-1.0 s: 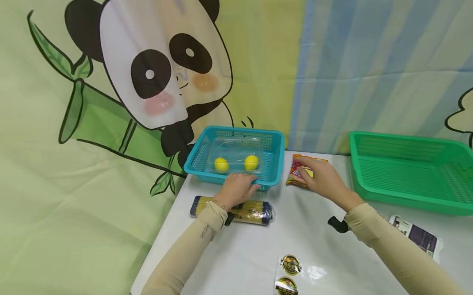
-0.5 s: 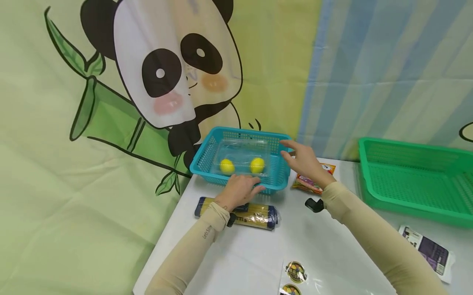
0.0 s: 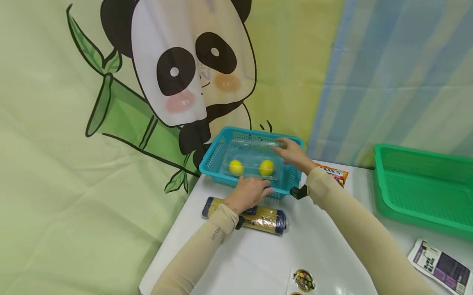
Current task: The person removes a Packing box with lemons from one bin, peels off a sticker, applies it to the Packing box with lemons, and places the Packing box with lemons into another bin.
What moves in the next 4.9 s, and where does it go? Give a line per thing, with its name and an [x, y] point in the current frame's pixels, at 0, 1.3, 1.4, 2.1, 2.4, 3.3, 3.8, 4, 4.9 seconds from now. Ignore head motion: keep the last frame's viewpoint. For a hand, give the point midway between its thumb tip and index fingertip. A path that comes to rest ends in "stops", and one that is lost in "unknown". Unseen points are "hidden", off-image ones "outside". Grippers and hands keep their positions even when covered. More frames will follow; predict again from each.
clear plastic box with lemons: [251, 158] [251, 159] [250, 159] [247, 156] [247, 152] [270, 142] [287, 143] [295, 146] [343, 175]
right hand: [273, 144] [273, 150] [272, 150] [270, 147] [270, 142] [299, 132] [320, 134] [329, 136] [384, 169]

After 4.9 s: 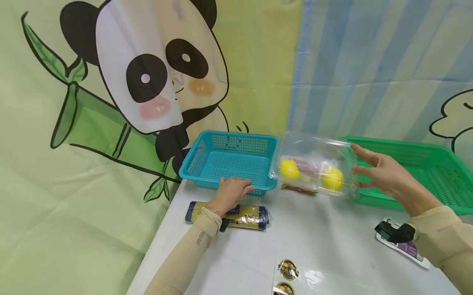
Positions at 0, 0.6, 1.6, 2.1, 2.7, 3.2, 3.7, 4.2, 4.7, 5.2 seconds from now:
clear plastic box with lemons: [313, 165] [321, 181] [316, 207] [315, 216] stops
left hand: [249, 192] [249, 192] [248, 192] [249, 191] [250, 191] [251, 187] [252, 187] [255, 219] [265, 248] [276, 257]
right hand: [348, 155] [356, 172] [351, 200] [348, 208] [350, 211] [349, 210] [363, 204] [344, 227] [308, 264] [301, 271]

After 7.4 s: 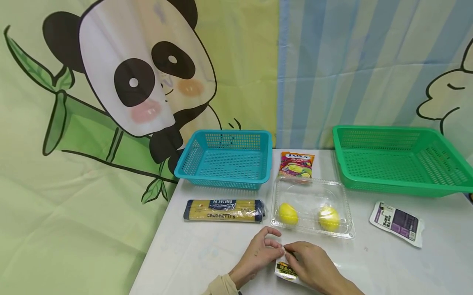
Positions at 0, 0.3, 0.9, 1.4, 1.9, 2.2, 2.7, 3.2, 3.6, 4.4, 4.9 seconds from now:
round black and gold sticker: [289, 251] [289, 249] [293, 243] [295, 231] [293, 216] [294, 210] [297, 208] [302, 206] [306, 202] [309, 195] [312, 196]
left hand: [282, 245] [280, 248] [275, 252] [280, 230] [292, 215] [293, 215] [291, 212] [294, 209] [298, 204] [302, 196] [303, 198]
right hand: [282, 255] [288, 254] [296, 245] [300, 232] [294, 219] [295, 217] [297, 216] [312, 206] [314, 204] [318, 199] [320, 199]

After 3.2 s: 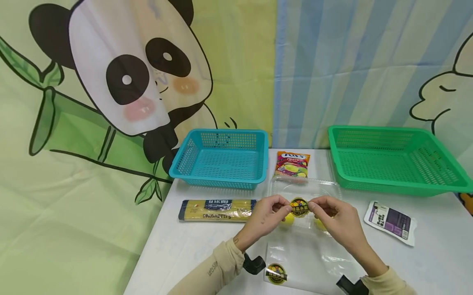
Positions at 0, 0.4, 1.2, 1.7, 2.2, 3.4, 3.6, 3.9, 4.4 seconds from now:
round black and gold sticker: [299, 206] [303, 202] [306, 195] stops
left hand: [291, 209] [295, 204] [299, 196] [300, 198] [299, 199] [298, 198] [297, 196] [296, 192] [309, 201]
right hand: [309, 206] [311, 204] [314, 199] [316, 199] [316, 200] [315, 200] [316, 199] [319, 195] [308, 207]

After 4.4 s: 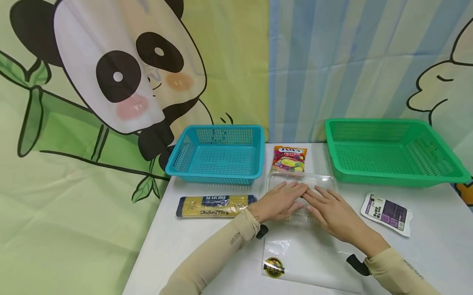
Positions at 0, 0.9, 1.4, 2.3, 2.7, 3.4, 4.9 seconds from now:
clear plastic box with lemons: [302, 199] [302, 199] [302, 199] [304, 201] [304, 201] [305, 202] [317, 195]
round black and gold sticker: [303, 190] [303, 190] [303, 190] [303, 190] [303, 191] [304, 191] [312, 184]
left hand: [305, 195] [283, 190] [273, 185] [276, 188] [276, 191] [274, 193] [274, 188]
right hand: [304, 202] [316, 198] [354, 175] [380, 176] stops

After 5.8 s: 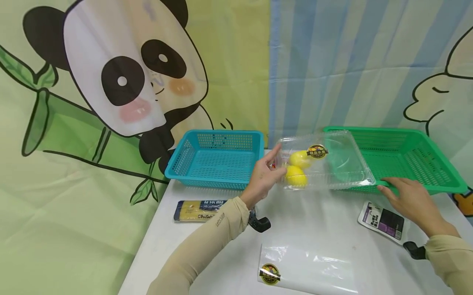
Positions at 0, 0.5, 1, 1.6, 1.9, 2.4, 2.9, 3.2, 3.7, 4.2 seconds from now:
clear plastic box with lemons: [324, 161] [336, 146] [351, 137] [376, 138] [382, 144] [385, 151] [384, 152] [388, 154] [386, 156] [385, 158]
round black and gold sticker: [317, 152] [330, 136] [345, 127] [368, 128] [376, 134] [381, 141] [381, 145] [385, 145] [383, 149] [382, 151]
left hand: [282, 157] [295, 142] [309, 134] [334, 133] [342, 138] [349, 144] [352, 146] [355, 148] [355, 150] [353, 152]

